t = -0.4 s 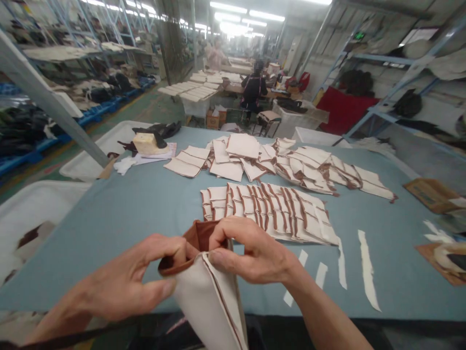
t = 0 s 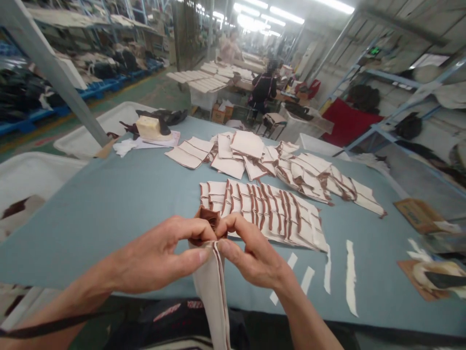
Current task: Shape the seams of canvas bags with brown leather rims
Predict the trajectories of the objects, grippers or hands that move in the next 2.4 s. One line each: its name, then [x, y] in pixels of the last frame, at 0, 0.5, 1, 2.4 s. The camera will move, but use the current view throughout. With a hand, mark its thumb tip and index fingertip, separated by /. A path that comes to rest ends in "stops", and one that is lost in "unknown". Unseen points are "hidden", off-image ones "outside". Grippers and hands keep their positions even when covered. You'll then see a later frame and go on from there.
canvas bag with brown leather rim: [211, 277] [209, 297] [200, 320] outside
left hand: [213, 248]/[209, 264] [220, 261]/[215, 282] [223, 287]/[208, 295] [205, 280]/[167, 303]
right hand: [213, 242]/[218, 244] [213, 271]/[230, 264] [217, 275]/[228, 284] [185, 304]/[215, 302]

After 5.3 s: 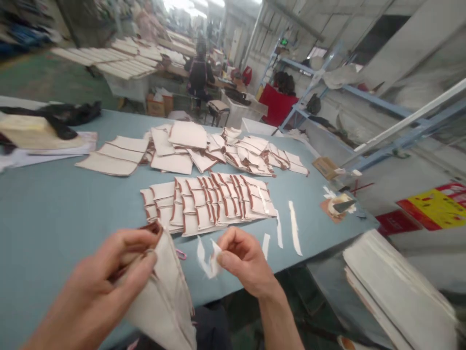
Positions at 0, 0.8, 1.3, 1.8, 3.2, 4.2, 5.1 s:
canvas bag with brown leather rim: [162, 292] outside [132, 343] [99, 313] [103, 298] [136, 329] [141, 343]
white fabric strip: [209, 261] [132, 288] [145, 306] [119, 323] [133, 293] [131, 331] outside
left hand: [148, 253]/[154, 246] [145, 289]/[145, 306] [122, 308]/[112, 337] [112, 298]/[129, 308] [119, 296]/[130, 296] [124, 293]/[132, 303] [105, 305]/[132, 302]
right hand: [214, 254]/[222, 258] [144, 281]/[149, 283] [152, 273]/[160, 287] [117, 304]/[149, 310] [130, 279]/[144, 302] [147, 259]/[158, 281] [135, 306]/[157, 297]

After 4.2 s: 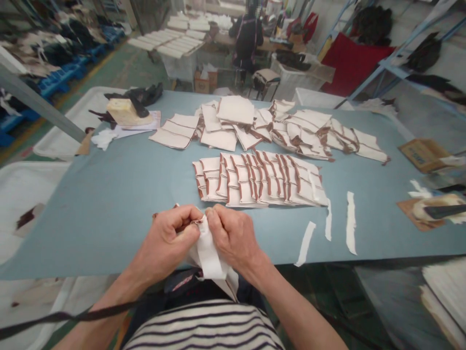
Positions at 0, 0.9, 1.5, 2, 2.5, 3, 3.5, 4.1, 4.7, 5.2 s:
canvas bag with brown leather rim: [208, 255] [219, 263] [218, 264] [197, 253] [206, 263] [218, 286] [217, 309] [214, 336] [221, 322] [227, 312]
white fabric strip: [209, 253] [207, 280] [193, 276] [198, 292] [189, 299] [185, 329] [173, 325] [156, 320] hidden hidden
left hand: [200, 227]/[203, 237] [192, 229]/[209, 233] [203, 231]/[204, 230] [200, 231]/[182, 249] [207, 258]/[183, 250] [193, 257]/[167, 283] unknown
right hand: [212, 209]/[220, 228] [211, 237]/[228, 236] [198, 228]/[213, 234] [215, 238]/[210, 250] [206, 241]/[207, 253] [223, 254]/[234, 246] [214, 288]/[238, 272] [216, 281]/[233, 282] [227, 262]/[233, 271] [224, 256]/[232, 269]

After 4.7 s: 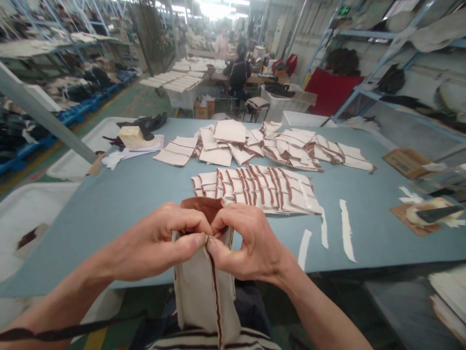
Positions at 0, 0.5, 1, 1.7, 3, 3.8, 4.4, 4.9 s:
canvas bag with brown leather rim: [205, 280] [211, 279] [203, 263] [205, 277] [198, 287] [193, 281] [192, 268] [203, 273]
left hand: [202, 233]/[200, 255] [209, 240]/[199, 253] [204, 221]/[201, 237] [203, 227]/[207, 240] [192, 236]/[201, 240] [191, 244]/[172, 264] [162, 241]/[177, 234] [190, 224]/[195, 238]
right hand: [212, 240]/[217, 246] [210, 237]/[217, 248] [210, 222]/[212, 217] [201, 239]/[203, 215] [216, 248]/[216, 253] [208, 250]/[209, 251] [192, 237]/[201, 245] [205, 230]/[217, 233]

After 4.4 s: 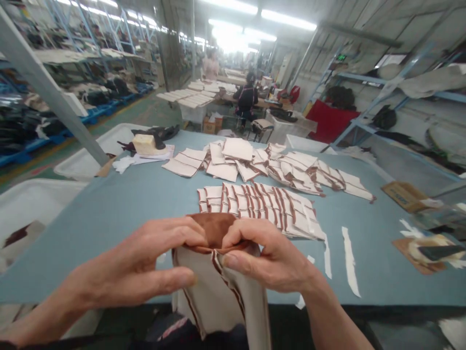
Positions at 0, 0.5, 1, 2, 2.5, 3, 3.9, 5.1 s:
canvas bag with brown leather rim: [221, 287] [227, 293] [225, 263] [227, 290] [233, 292] [226, 282] [225, 278] [231, 292]
left hand: [189, 255]/[203, 249] [214, 240]/[218, 255] [214, 236]/[214, 251] unknown
right hand: [222, 255]/[228, 263] [229, 247]/[238, 251] [222, 247]/[236, 246] [233, 259]/[232, 268] [236, 258]/[238, 269] [225, 255]/[235, 264] [230, 254]/[225, 264] [231, 252]/[224, 244]

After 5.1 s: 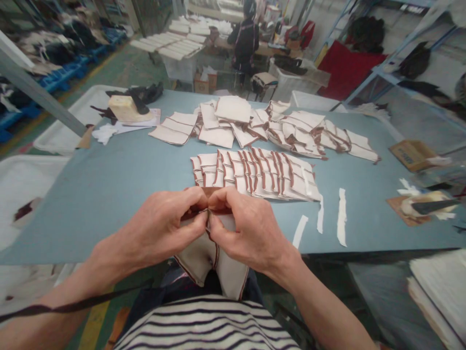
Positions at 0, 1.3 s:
canvas bag with brown leather rim: [213, 253] [207, 244]
left hand: [202, 215]/[203, 221] [196, 221]/[186, 233]
right hand: [214, 215]/[207, 207] [219, 223]/[219, 229]

